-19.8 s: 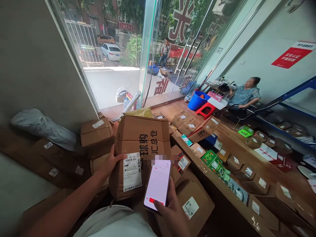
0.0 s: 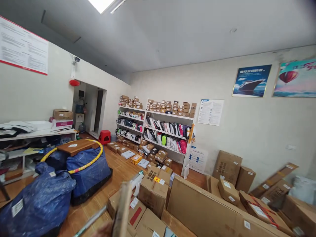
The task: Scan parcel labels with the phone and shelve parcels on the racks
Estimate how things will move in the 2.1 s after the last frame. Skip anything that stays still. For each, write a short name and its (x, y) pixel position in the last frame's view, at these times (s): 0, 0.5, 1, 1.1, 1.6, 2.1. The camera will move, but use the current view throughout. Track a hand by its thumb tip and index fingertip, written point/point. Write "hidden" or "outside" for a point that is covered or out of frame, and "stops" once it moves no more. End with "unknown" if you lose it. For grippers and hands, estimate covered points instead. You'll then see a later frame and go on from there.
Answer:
smartphone: hidden (68, 180) (93, 154) (95, 151) (103, 143) (107, 135)

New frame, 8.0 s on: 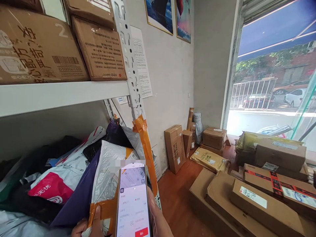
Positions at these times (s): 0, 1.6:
smartphone: (133, 203) (191, 207)
white mailer with orange tape: (110, 188) (133, 169)
left hand: (103, 203)/(93, 223) (127, 156)/(121, 155)
right hand: (151, 194)/(136, 182) (196, 230)/(192, 195)

